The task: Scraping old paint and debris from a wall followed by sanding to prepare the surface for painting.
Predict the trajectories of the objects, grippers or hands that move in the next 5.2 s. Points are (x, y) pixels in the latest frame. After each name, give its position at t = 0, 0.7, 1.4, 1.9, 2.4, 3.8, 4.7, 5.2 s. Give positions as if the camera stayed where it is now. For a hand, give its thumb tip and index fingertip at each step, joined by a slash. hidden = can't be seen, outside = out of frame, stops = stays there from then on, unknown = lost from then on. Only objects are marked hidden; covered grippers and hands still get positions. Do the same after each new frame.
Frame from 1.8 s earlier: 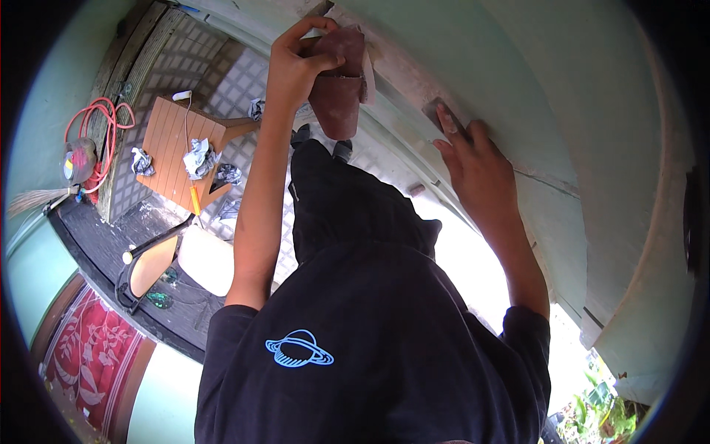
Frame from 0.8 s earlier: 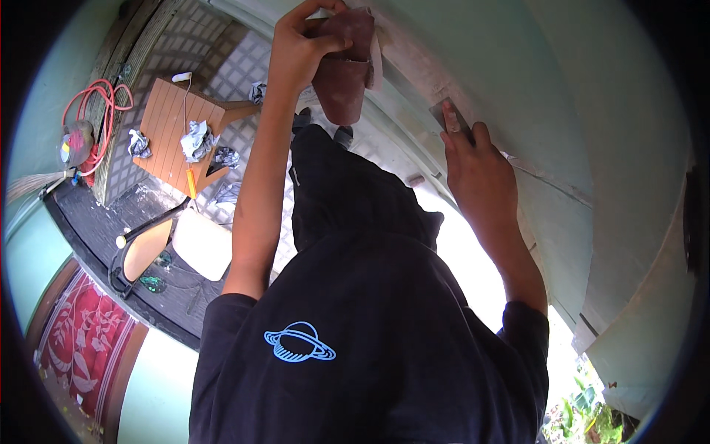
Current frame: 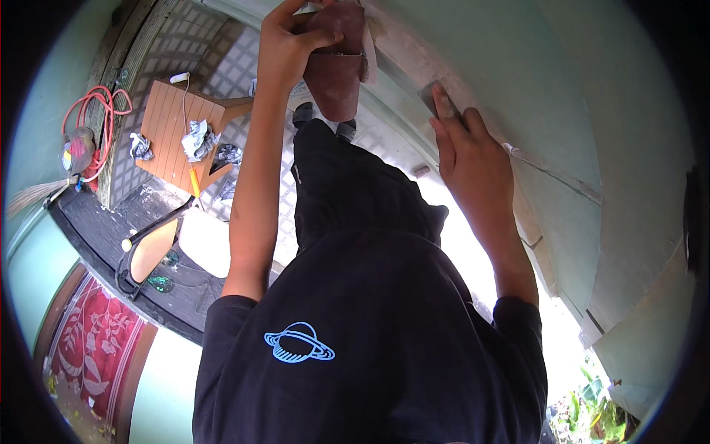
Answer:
right hand: (433, 133)/(435, 95) (436, 125)/(439, 91) (436, 124)/(434, 89) (443, 134)/(441, 96) (441, 123)/(437, 87) (434, 114)/(434, 82) (435, 127)/(442, 100) (439, 129)/(445, 99)

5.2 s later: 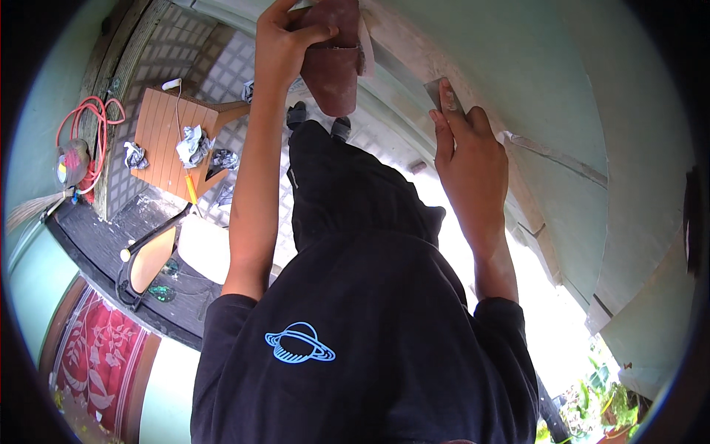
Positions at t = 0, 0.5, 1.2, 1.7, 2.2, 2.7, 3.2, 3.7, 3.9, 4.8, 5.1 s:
metal paint scraper: (446, 101) (438, 93) (449, 96) (447, 93) (453, 98) (446, 98) (443, 105) (427, 94) (432, 101) (426, 106) (424, 103)
right hand: (437, 119)/(441, 90) (432, 113)/(432, 84) (441, 115)/(441, 87) (439, 112)/(436, 80) (445, 118)/(442, 85) (440, 117)/(436, 87) (436, 120)/(437, 91) (418, 112)/(423, 80) (421, 112)/(425, 82) (414, 118)/(425, 87) (413, 113)/(426, 83)

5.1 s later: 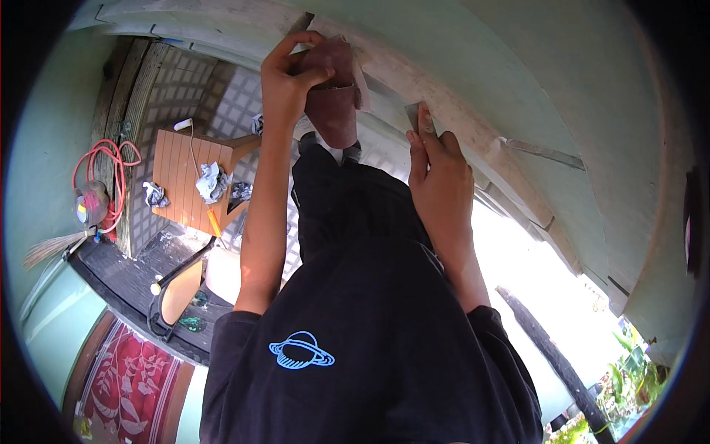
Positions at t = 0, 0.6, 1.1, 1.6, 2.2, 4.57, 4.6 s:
folded reddish-brown sandpaper: (333, 90) (337, 88) (337, 91) (339, 93) (336, 92) (318, 71) (318, 71)
metal paint scraper: (422, 123) (420, 124) (420, 110) (448, 138) (427, 126) (411, 118) (413, 117)
left hand: (327, 73)/(321, 43) (327, 72)/(321, 44) (328, 71)/(324, 41) (332, 74)/(329, 45) (331, 75)/(333, 45) (316, 51)/(317, 34) (315, 52)/(316, 35)
right hand: (413, 134)/(421, 105) (410, 129)/(425, 105) (405, 117)/(425, 94) (425, 157)/(450, 117) (406, 160)/(427, 124) (397, 124)/(422, 108) (398, 122)/(422, 107)

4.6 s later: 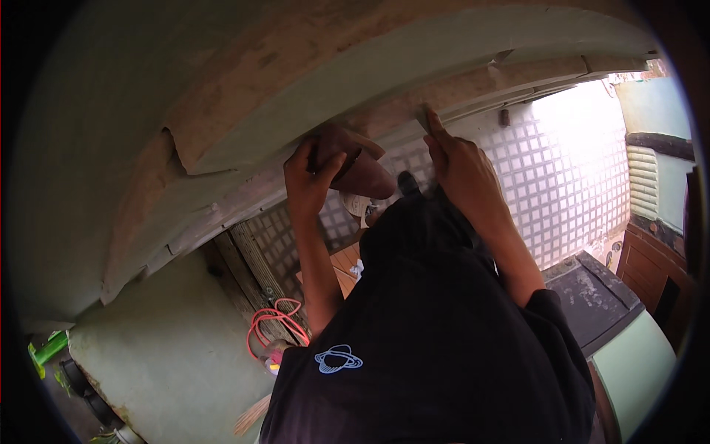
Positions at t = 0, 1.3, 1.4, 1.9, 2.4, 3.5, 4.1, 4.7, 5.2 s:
metal paint scraper: (430, 124) (430, 118) (429, 122) (423, 119) (419, 122) stops
right hand: (427, 139)/(428, 111) (427, 136)/(429, 106) (425, 142)/(428, 111) (417, 134)/(419, 105) (416, 139)/(419, 109) stops

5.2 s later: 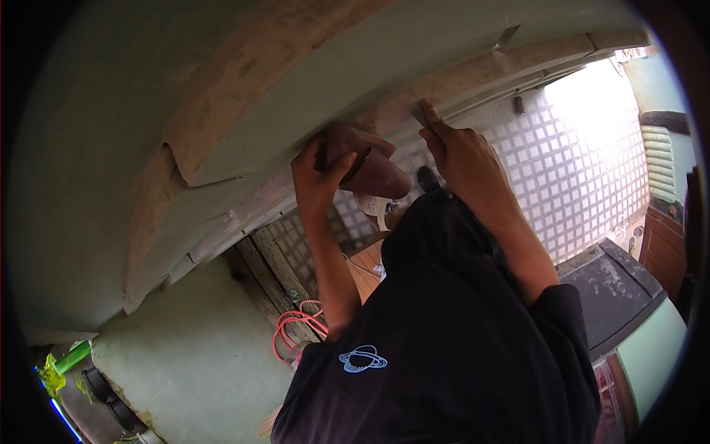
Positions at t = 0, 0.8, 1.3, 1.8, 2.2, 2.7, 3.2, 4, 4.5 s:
metal paint scraper: (427, 118) (433, 109) (433, 112) (437, 119) (433, 112) (436, 115) (438, 107) (452, 114) (464, 96)
right hand: (427, 135)/(427, 106) (431, 128)/(432, 100) (431, 130)/(432, 99) (434, 133)/(435, 103) (428, 132)/(431, 101) (431, 130)/(435, 100) (430, 128)/(435, 96) (448, 128)/(452, 97) (460, 118)/(458, 88)

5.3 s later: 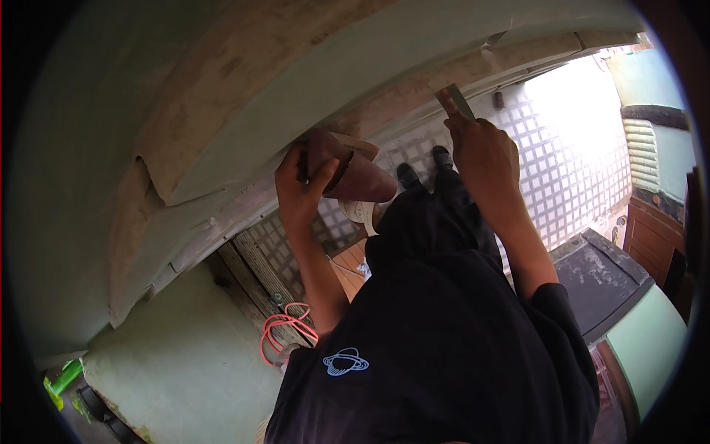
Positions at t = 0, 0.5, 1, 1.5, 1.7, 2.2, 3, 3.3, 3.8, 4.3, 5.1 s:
metal paint scraper: (456, 105) (453, 94) (457, 98) (454, 102) (454, 88) (493, 88) (474, 97) (464, 87) (451, 94) (452, 77) (430, 84)
left hand: (333, 159)/(319, 148) (332, 159)/(320, 148) (334, 161)/(321, 149) (333, 161)/(320, 149) (333, 160)/(320, 148) (333, 161)/(318, 147) (330, 154)/(312, 143) (328, 160)/(310, 150) (323, 164)/(303, 154) (326, 164)/(311, 157) (326, 160)/(310, 162)
right hand: (451, 123)/(443, 92) (452, 119)/(443, 90) (453, 119)/(445, 87) (451, 121)/(445, 92) (448, 113)/(442, 85) (501, 105)/(495, 68) (503, 102)/(443, 71) (487, 89)/(435, 68) (488, 89)/(449, 85) (496, 81)/(460, 80) (476, 81)/(439, 84)

